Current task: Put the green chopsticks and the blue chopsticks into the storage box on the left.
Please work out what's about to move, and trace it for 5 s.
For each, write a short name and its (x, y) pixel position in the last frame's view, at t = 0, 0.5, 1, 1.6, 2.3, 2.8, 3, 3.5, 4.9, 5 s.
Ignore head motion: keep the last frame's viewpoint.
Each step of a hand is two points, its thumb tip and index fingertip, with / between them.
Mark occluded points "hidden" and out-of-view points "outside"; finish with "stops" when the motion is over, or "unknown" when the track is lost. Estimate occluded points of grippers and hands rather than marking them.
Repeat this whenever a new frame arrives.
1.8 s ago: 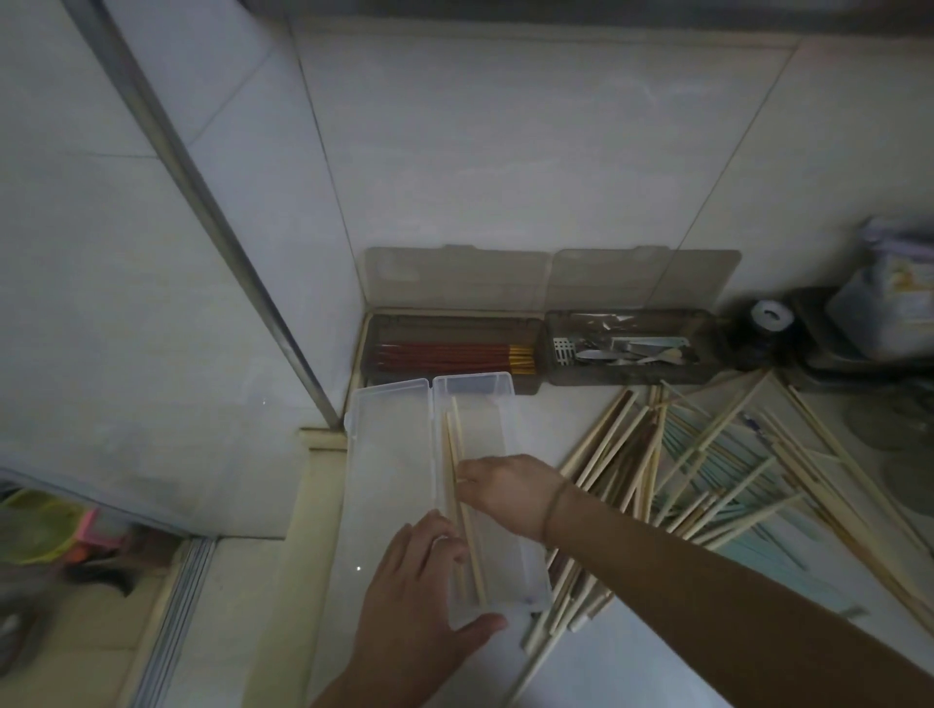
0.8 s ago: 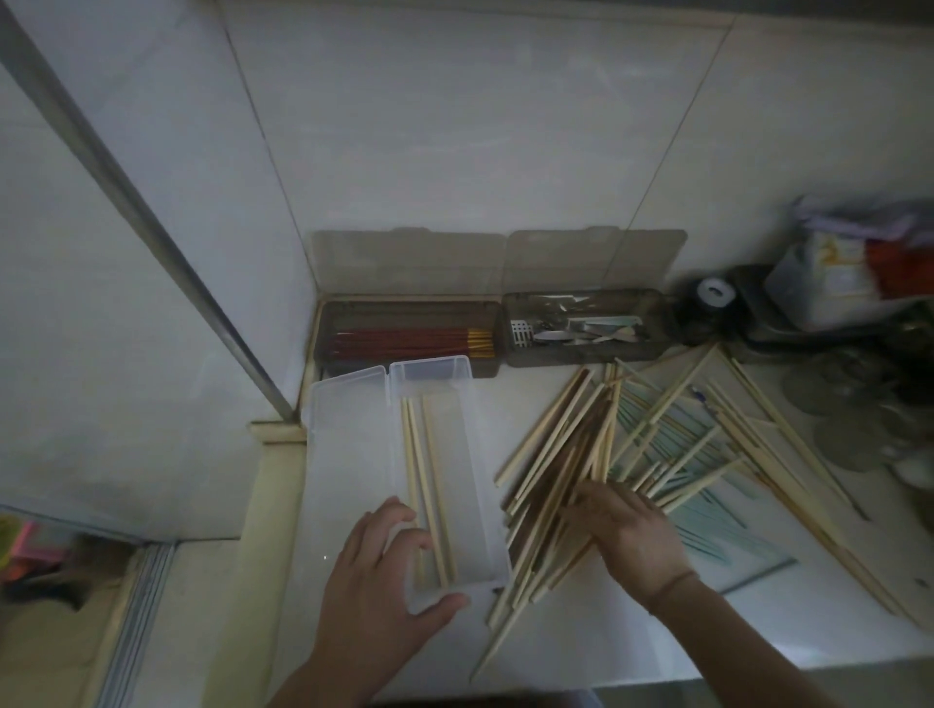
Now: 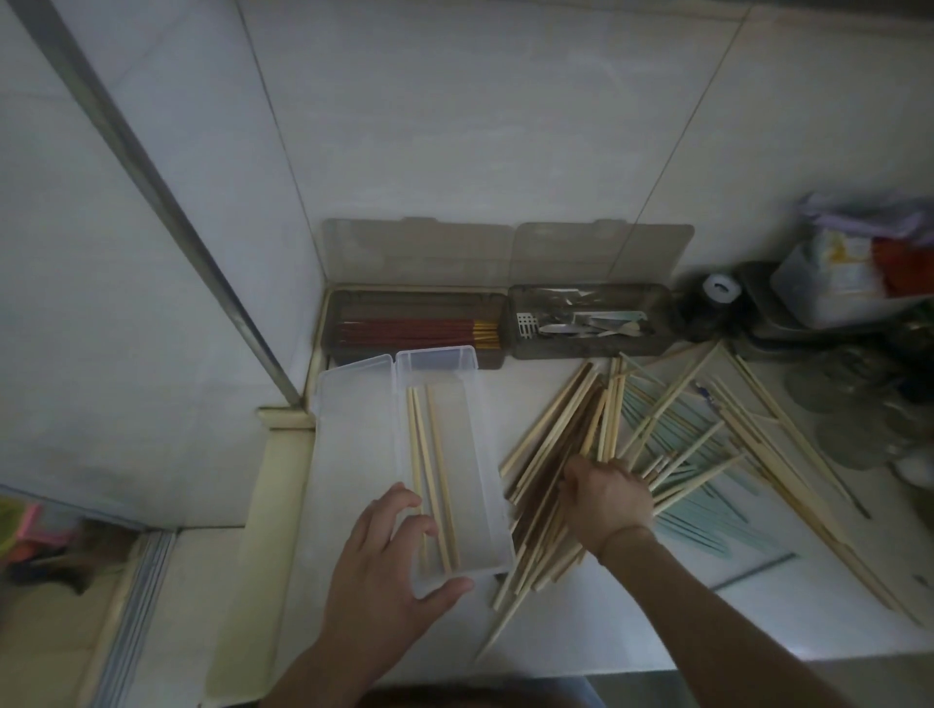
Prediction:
light wooden chopstick: (587, 493) (590, 454) (530, 357) (442, 472) (444, 469) (444, 469) (444, 469) hidden hidden hidden
light wooden chopstick: hidden hidden hidden (661, 457) (664, 458) (671, 449) (633, 419) (430, 443) (443, 475) (443, 475)
light wooden chopstick: hidden hidden hidden hidden hidden hidden hidden (664, 465) (693, 505) (701, 504)
left hand: (467, 583)/(433, 540) (468, 584)/(436, 536) (471, 578)/(434, 528) (467, 588)/(435, 527) (495, 532)/(446, 462) (476, 459)/(443, 408) (453, 466)/(430, 417) (417, 483)/(421, 415) (423, 495)/(443, 433) (422, 496)/(443, 433)
right hand: (566, 479)/(570, 481) (590, 448)/(566, 460) (520, 347)/(506, 352) (445, 465)/(440, 458) (625, 473)/(613, 473) (650, 476)/(655, 445) (606, 467)/(613, 419) (439, 512)/(428, 510) (676, 499)/(676, 501) (677, 499)/(673, 509)

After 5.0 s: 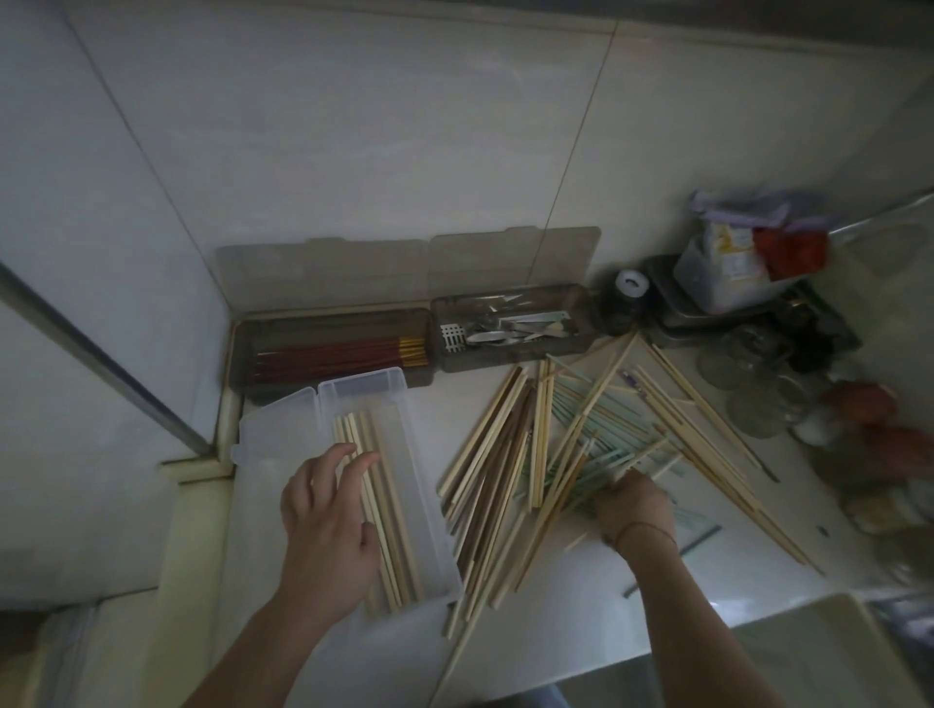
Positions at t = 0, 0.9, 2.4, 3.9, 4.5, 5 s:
clear plastic box with hinged lid: (362, 493) (354, 499) (328, 499) (330, 514) stops
light wooden chopstick: (630, 496) (381, 485) hidden hidden hidden hidden
bunch of wooden chopsticks: (502, 485) (502, 485) (502, 485) (507, 469) (504, 461) (502, 462)
pale green chopstick: hidden hidden hidden hidden (656, 485) (389, 334)
left hand: (354, 534)/(371, 464) (351, 535)/(346, 453) (429, 539)/(426, 470) (539, 580)/(551, 555) (529, 580)/(533, 557) unknown
right hand: (611, 493)/(608, 502) (385, 534)/(390, 510) (603, 466)/(600, 464) (628, 552)/(628, 546) (687, 491)/(686, 490) (426, 332)/(416, 328)

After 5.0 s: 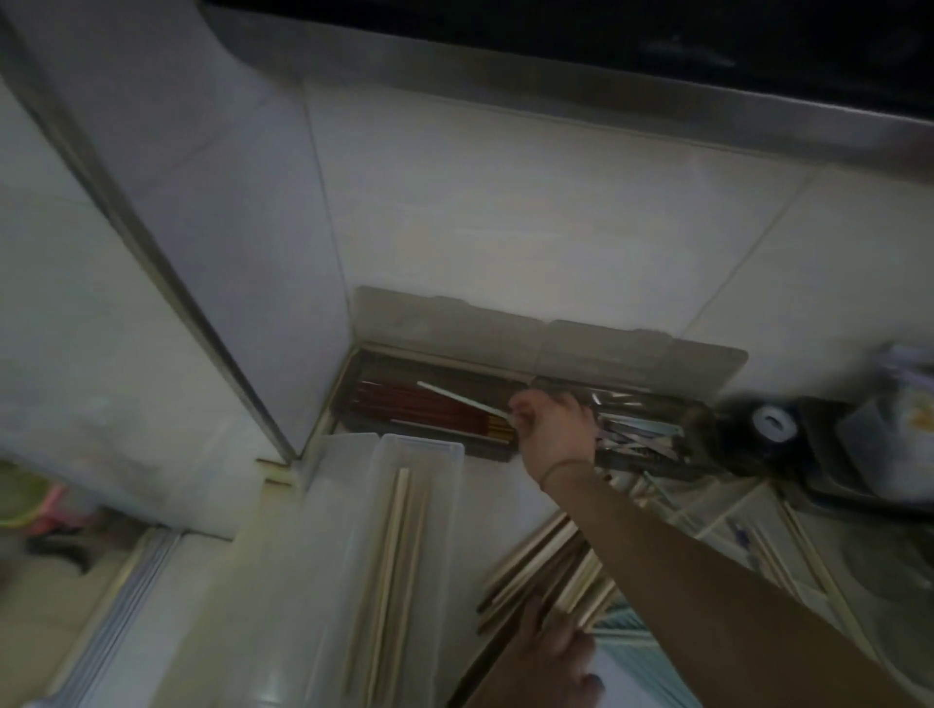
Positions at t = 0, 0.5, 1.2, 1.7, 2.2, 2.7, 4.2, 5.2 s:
pale green chopstick: (482, 406) (452, 431) (452, 431) (452, 431) hidden hidden hidden hidden
pale green chopstick: hidden hidden hidden (685, 636) (479, 405) (442, 411) (448, 416) hidden
pale green chopstick: hidden hidden hidden hidden hidden hidden (530, 476) (456, 434)
right hand: (519, 414)/(510, 406) (543, 433)/(539, 431) (662, 665)/(661, 658) (685, 644)/(674, 632) (524, 422)/(506, 422) (492, 419)/(484, 421) (570, 487)/(559, 485) (676, 513)/(670, 509)

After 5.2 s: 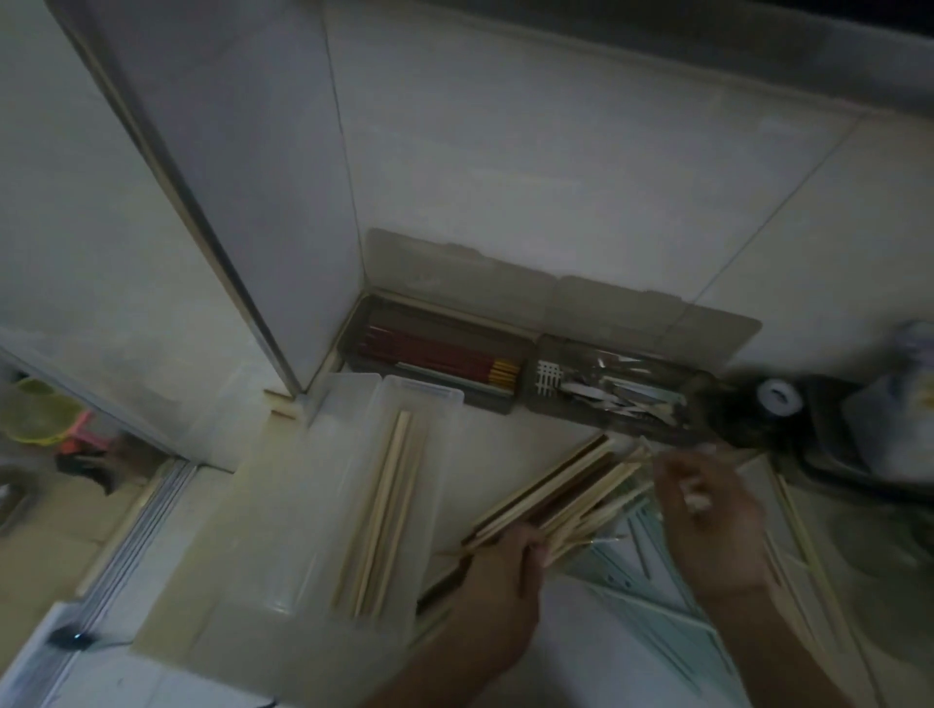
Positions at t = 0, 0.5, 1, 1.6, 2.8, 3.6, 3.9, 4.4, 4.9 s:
bunch of wooden chopsticks: (537, 514) (555, 510) (555, 510) (555, 510) (555, 510) (555, 510) (555, 510) (562, 507) (574, 497)
light wooden chopstick: (674, 479) (539, 543) (389, 487) (395, 515) (395, 515) hidden hidden hidden hidden
light wooden chopstick: (657, 606) (657, 606) (657, 606) (657, 606) (635, 609) (390, 503) (396, 519) stops
left hand: (547, 548)/(554, 556) (532, 485)/(533, 456) (371, 450)/(390, 443) (455, 470)/(467, 466) (635, 537)/(653, 557) (389, 447)/(400, 442) (429, 457)/(443, 452) (532, 541)/(543, 531) (564, 532)/(556, 541)
right hand: (662, 465)/(657, 461) (541, 620)/(541, 553) (363, 551)/(376, 548) (516, 555)/(506, 547) (639, 617)/(645, 620) (383, 536)/(393, 527) (398, 551)/(394, 526) (583, 572)/(569, 554) (575, 531)/(565, 525)

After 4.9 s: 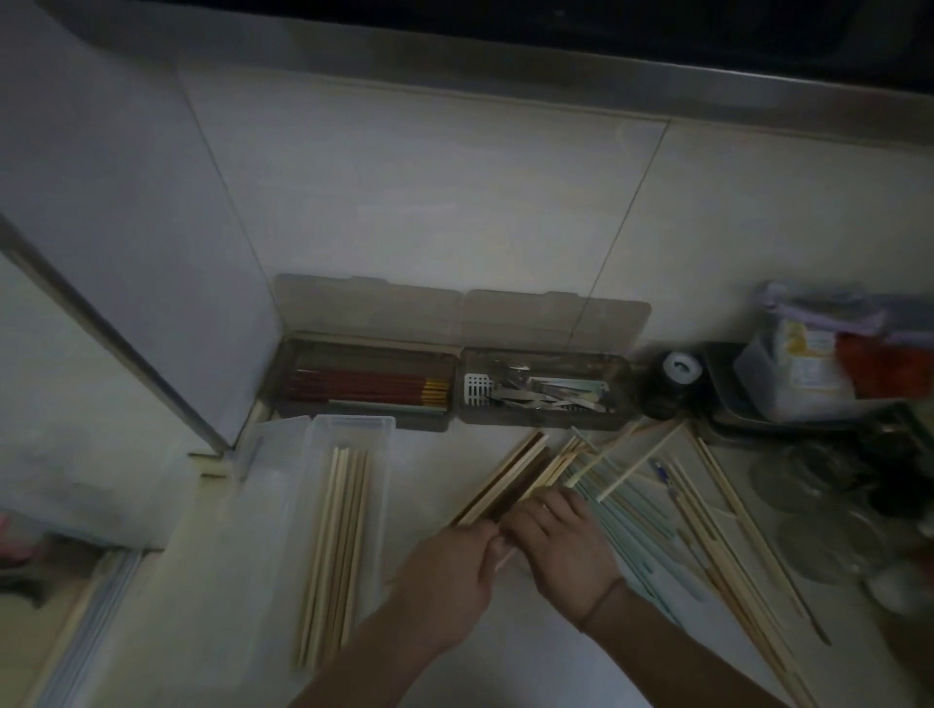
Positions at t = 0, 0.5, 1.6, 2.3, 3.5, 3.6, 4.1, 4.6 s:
bunch of wooden chopsticks: (511, 496) (476, 539) stops
pale green chopstick: hidden (416, 449) (391, 384) stops
pale green chopstick: hidden hidden (601, 586) (430, 398) (390, 394) stops
pale green chopstick: hidden hidden hidden hidden hidden (602, 601) (607, 610) (524, 522)
left hand: (501, 531)/(498, 542) (338, 423)/(342, 430) (392, 551)/(351, 494) (395, 565)/(354, 508) (391, 548)/(346, 490) (391, 548)/(346, 487) (390, 548)/(343, 481) (393, 557)/(344, 499)
right hand: (515, 529)/(505, 525) (461, 446)/(447, 452) (587, 612)/(592, 613) (466, 439)/(430, 403) (599, 618)/(603, 610) (596, 626)/(601, 619) (601, 644)/(610, 645) (548, 541)/(536, 537)

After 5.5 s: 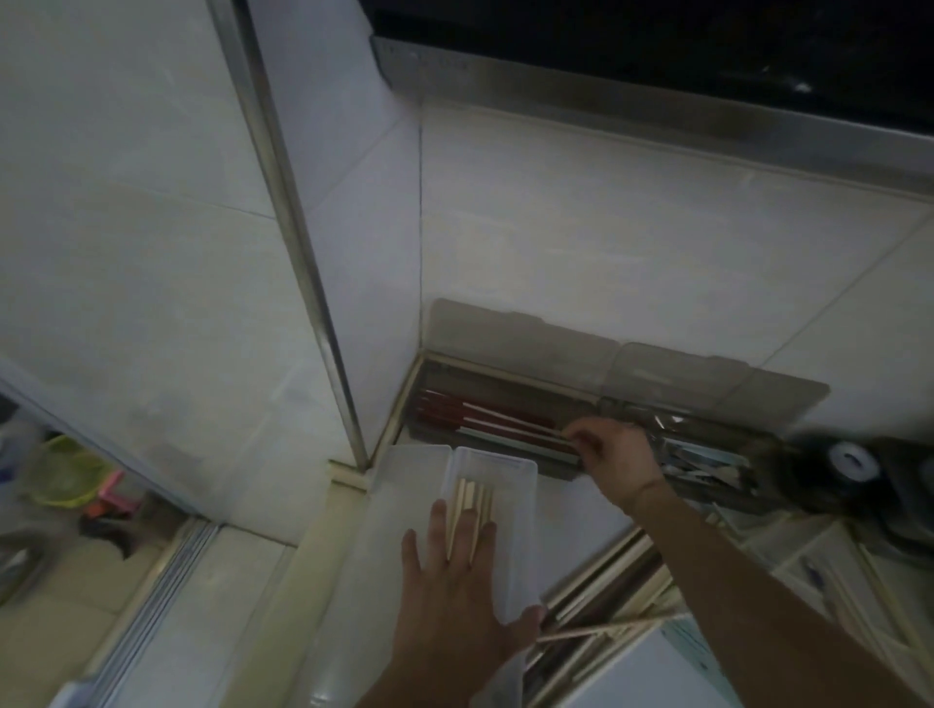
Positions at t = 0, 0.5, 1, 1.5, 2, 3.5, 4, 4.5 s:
pale green chopstick: hidden hidden (781, 678) (647, 408) (510, 433) (527, 446) hidden hidden
pale green chopstick: hidden hidden hidden hidden hidden (777, 571) (516, 411) (519, 420)
right hand: (580, 443)/(569, 438) (765, 702)/(754, 688) (768, 686)/(753, 678) (682, 422)/(673, 418) (543, 437)/(526, 433) (778, 591)/(757, 573) (561, 432)/(535, 421) (585, 447)/(571, 435)

